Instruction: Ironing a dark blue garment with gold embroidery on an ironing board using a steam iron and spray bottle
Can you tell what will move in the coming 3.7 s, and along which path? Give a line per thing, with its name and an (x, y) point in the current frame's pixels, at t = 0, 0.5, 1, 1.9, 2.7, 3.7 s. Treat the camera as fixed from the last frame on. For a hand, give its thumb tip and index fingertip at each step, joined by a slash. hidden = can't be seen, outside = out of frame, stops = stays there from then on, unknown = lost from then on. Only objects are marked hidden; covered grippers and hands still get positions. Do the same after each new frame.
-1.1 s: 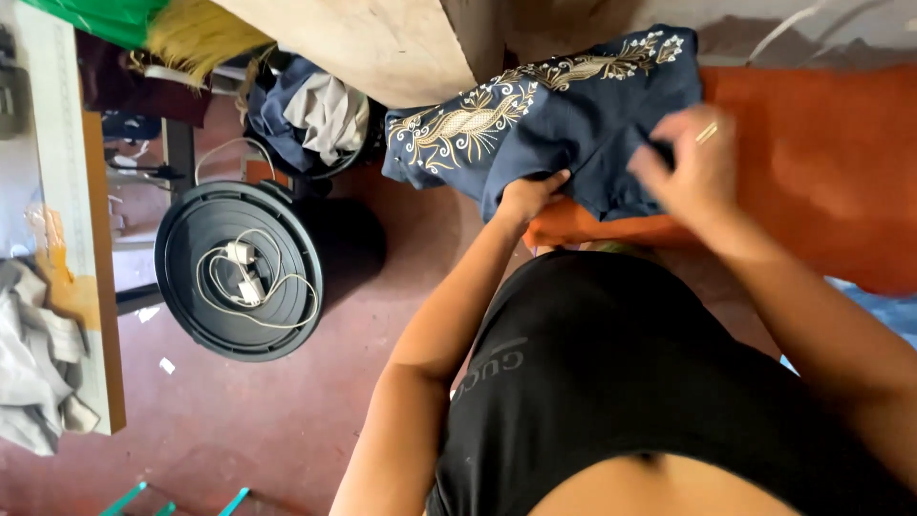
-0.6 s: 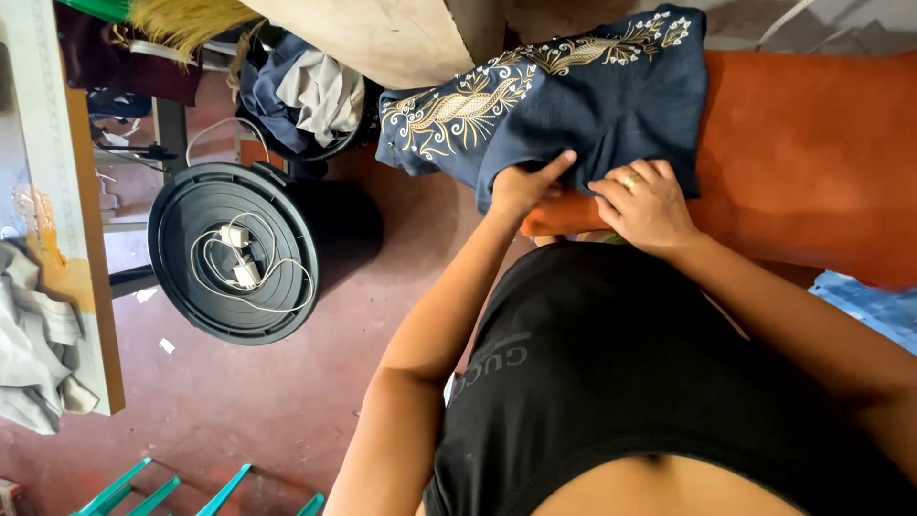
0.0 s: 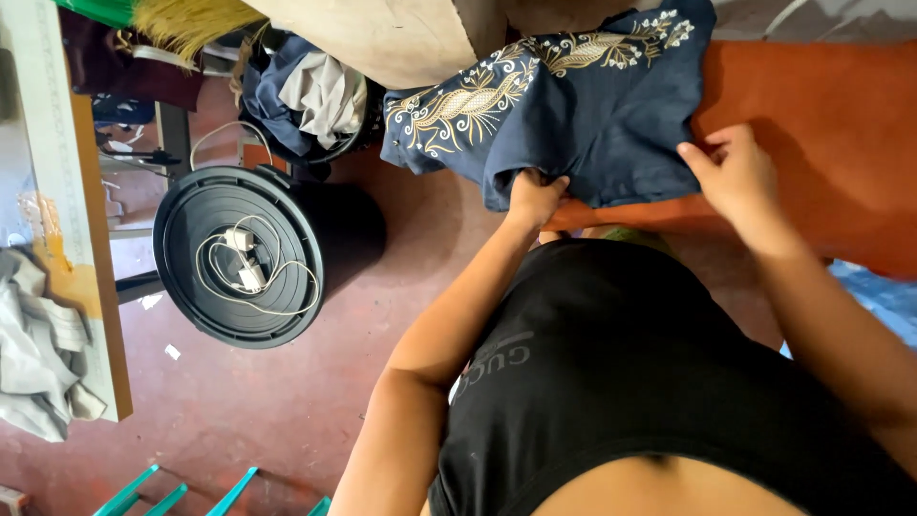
dark blue garment with gold embroidery: (556, 112) (557, 98) (553, 99) (557, 93) (557, 94) (550, 99)
left hand: (567, 178)/(555, 179) (573, 149)/(567, 152) (567, 153)/(560, 147) (603, 182)/(607, 173) (606, 180)/(605, 176) (603, 202)/(608, 164)
right hand: (685, 147)/(712, 144) (710, 117)/(724, 109) (678, 181)/(672, 152) (703, 178)/(682, 170) (701, 181)/(685, 168) (645, 130)/(681, 58)

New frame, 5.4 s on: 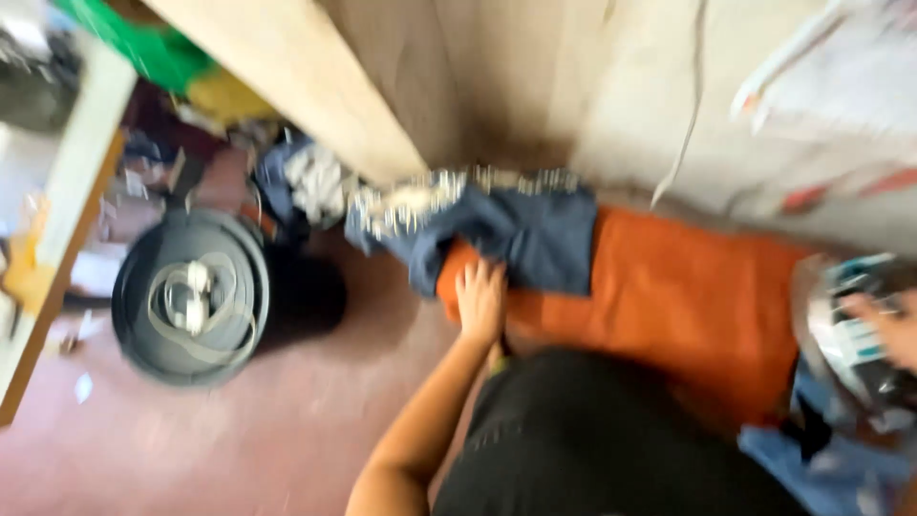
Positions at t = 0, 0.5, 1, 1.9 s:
steam iron: (857, 333) (566, 274) (553, 270) (570, 281)
left hand: (504, 284)/(504, 266) (510, 284)/(504, 275) (481, 236)/(462, 239) (511, 279)/(512, 293)
right hand: (826, 290)/(838, 306) (549, 264)/(575, 261) (541, 268)/(576, 266) (563, 283)/(598, 275)

